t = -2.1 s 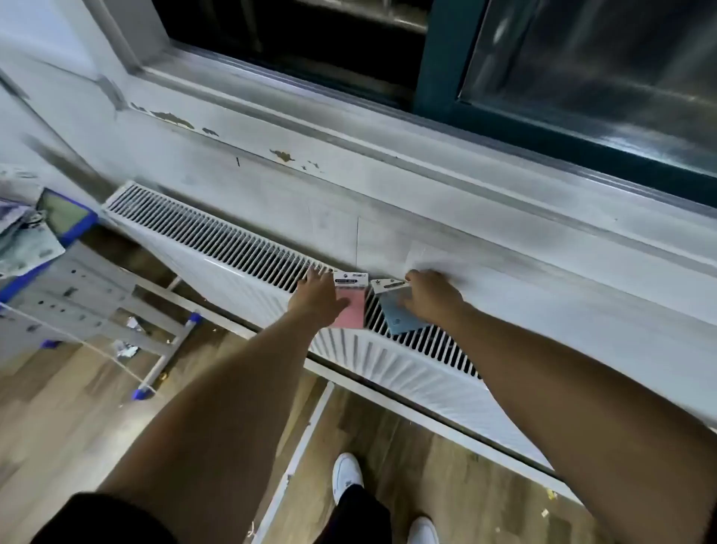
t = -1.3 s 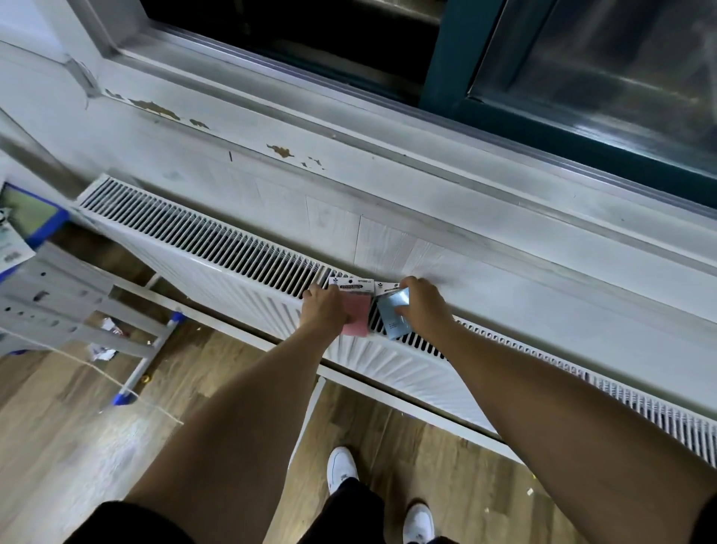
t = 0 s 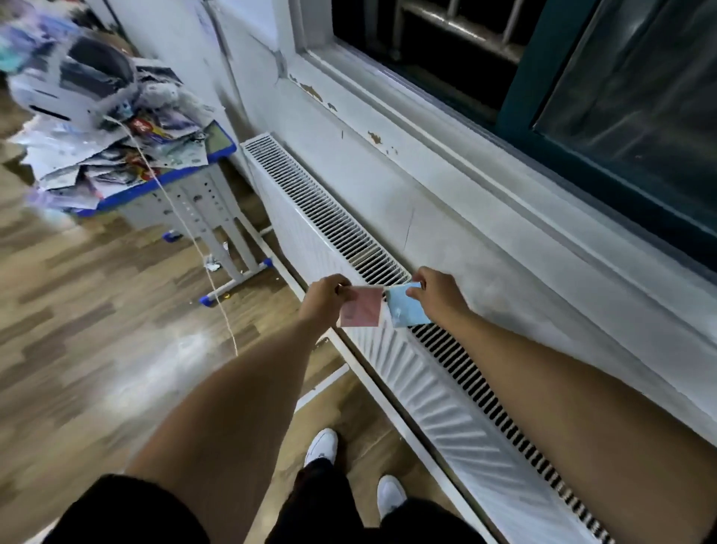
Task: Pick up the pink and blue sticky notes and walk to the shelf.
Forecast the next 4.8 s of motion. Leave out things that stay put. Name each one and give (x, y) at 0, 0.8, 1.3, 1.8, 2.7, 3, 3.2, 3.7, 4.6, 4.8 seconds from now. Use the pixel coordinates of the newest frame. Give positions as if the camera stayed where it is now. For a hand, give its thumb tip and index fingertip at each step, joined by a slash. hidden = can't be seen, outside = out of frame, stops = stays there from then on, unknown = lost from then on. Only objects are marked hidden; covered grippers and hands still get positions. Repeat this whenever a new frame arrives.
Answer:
pink sticky note pack: (361, 306) outside outside hidden hidden hidden hidden hidden hidden hidden
blue sticky note pack: (408, 305) (166, 515) outside outside hidden hidden hidden hidden hidden hidden
left hand: (351, 291)/(349, 288) outside outside unknown
right hand: (412, 291)/(415, 285) (150, 507)/(146, 493) outside unknown

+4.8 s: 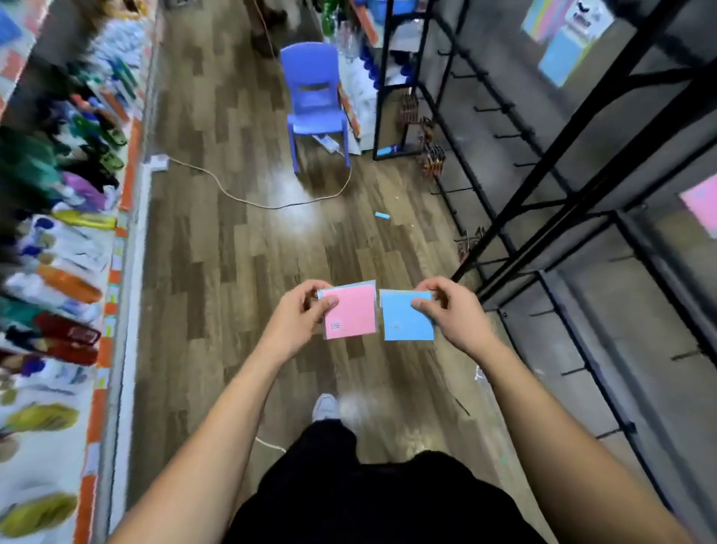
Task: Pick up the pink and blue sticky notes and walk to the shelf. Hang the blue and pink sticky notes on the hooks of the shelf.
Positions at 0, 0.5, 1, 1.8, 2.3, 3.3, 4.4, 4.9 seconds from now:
pink sticky note pack: (350, 311) (483, 327) (681, 439) outside outside outside outside outside
blue sticky note pack: (407, 315) (545, 366) outside outside outside hidden hidden hidden
left hand: (334, 300)/(335, 297) (480, 305)/(483, 302) (690, 414)/(693, 413) outside outside outside outside outside
right hand: (416, 305)/(418, 298) (560, 364)/(569, 361) outside outside outside unknown

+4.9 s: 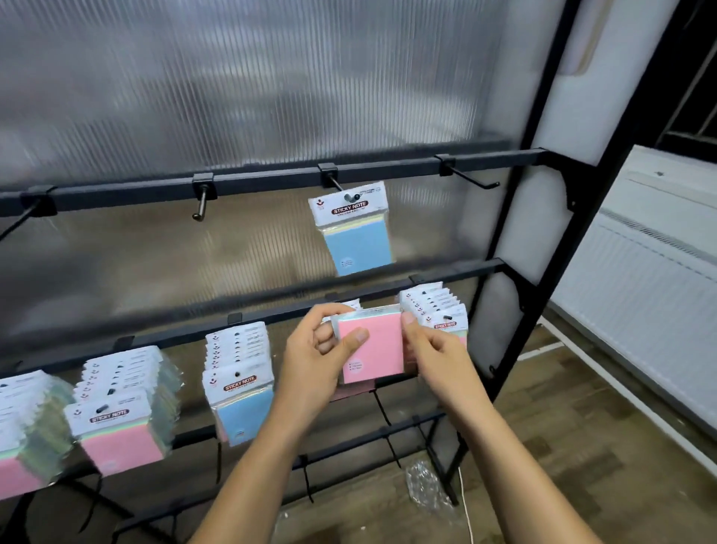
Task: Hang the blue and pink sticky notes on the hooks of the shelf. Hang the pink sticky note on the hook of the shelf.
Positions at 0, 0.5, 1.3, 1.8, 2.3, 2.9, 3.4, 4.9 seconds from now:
pink sticky note pack: (371, 345) (450, 331) (480, 235) (471, 231) (457, 220) stops
pink sticky note pack: (444, 347) (444, 347) (444, 347) (444, 347) (444, 347) (444, 347) (446, 350) (561, 451)
pink sticky note pack: (354, 390) (354, 390) (354, 390) (354, 390) (354, 390) (354, 390) (363, 369) (498, 453)
left hand: (364, 334)/(353, 316) (461, 323)/(451, 292) (441, 283)/(440, 283) (443, 289)/(442, 290) (431, 345)/(425, 342) (364, 397)/(342, 400) (352, 370)/(328, 381) (469, 433)/(459, 454)
right hand: (401, 309)/(400, 357) (487, 298)/(472, 299) (522, 188)/(503, 211) (510, 182)/(495, 214) (476, 279)/(474, 297) (445, 357)/(467, 356) (461, 335)/(466, 352) (572, 413)/(576, 442)

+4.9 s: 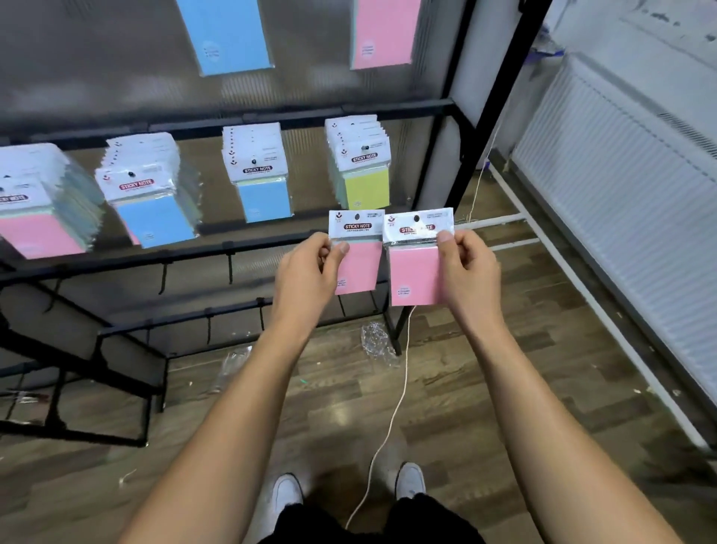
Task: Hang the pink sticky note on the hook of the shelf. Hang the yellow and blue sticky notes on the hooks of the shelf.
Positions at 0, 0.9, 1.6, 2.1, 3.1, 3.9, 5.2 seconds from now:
pink sticky note pack: (417, 259) (400, 116) outside outside outside outside hidden
pink sticky note pack: (355, 254) (331, 126) (329, 105) (334, 104) (406, 4) (381, 0) outside
left hand: (343, 242)/(333, 261) (312, 119)/(307, 145) (308, 98)/(308, 118) (312, 100)/(307, 121) (345, 98)/(339, 102) (326, 111)/(321, 116) (260, 190)/(241, 204)
right hand: (445, 234)/(444, 261) (427, 85)/(420, 122) outside/(424, 12) outside/(407, 4) outside/(428, 3) outside (370, 173)/(382, 181)

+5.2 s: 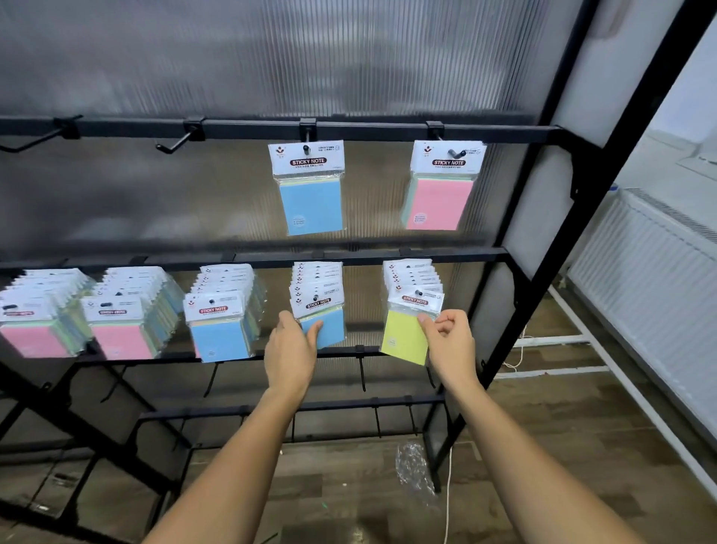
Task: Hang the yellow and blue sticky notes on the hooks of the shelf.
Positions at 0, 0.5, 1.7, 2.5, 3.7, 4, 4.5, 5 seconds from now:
yellow sticky note pack: (409, 326) (401, 341) (153, 206) (166, 204) (190, 186) stops
blue sticky note pack: (323, 317) (322, 337) (124, 285) (112, 299) (257, 261) (303, 212) (306, 200) (308, 191)
left hand: (316, 321)/(297, 332) (307, 329)/(301, 352) (114, 274)/(110, 299) (110, 287)/(102, 309) (242, 248)/(247, 262) (272, 263)/(271, 262) (279, 264)/(278, 264) (282, 275)/(281, 276)
right hand: (422, 315)/(434, 324) (423, 323)/(421, 344) (192, 169)/(194, 204) (194, 166)/(200, 200) (293, 231)/(291, 258) (341, 172)/(338, 212) (341, 159)/(334, 193) (342, 170)/(337, 192)

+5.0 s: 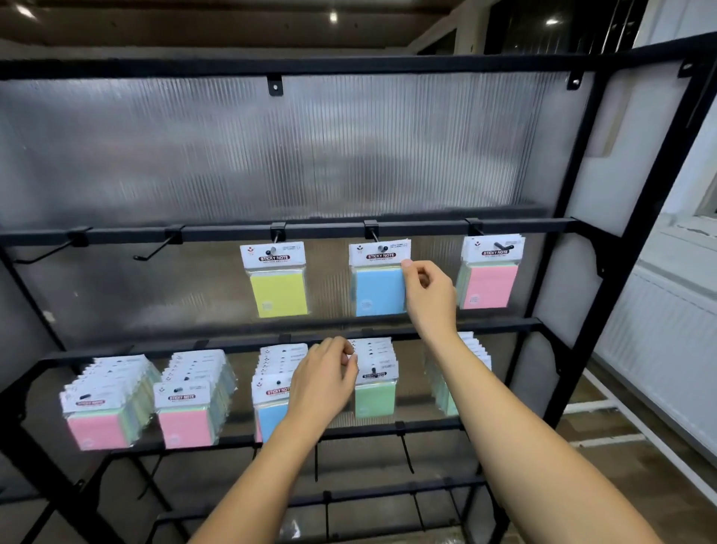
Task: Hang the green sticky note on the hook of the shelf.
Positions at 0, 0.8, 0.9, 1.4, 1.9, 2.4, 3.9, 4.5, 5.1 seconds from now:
green sticky note pack: (450, 397) (450, 397) (450, 397) (473, 397) (464, 407) (302, 398) (136, 302) (162, 282) (128, 280)
green sticky note pack: (375, 391) (375, 391) (375, 391) (374, 396) (374, 412) (244, 419) (134, 385) (123, 391) (148, 354)
left hand: (353, 354)/(351, 355) (374, 395)/(349, 394) (378, 393)/(344, 389) (372, 392)/(350, 404) (361, 406)/(353, 428) (217, 421)/(212, 445) (95, 382)/(90, 402) (83, 391)/(71, 412) (97, 349)/(109, 358)
right hand: (408, 261)/(402, 279) (466, 389)/(490, 391) (466, 387)/(495, 385) (479, 385)/(490, 397) (470, 391)/(473, 410) (321, 367)/(324, 385) (164, 266)/(175, 298) (178, 252)/(184, 277) (145, 318)/(148, 340)

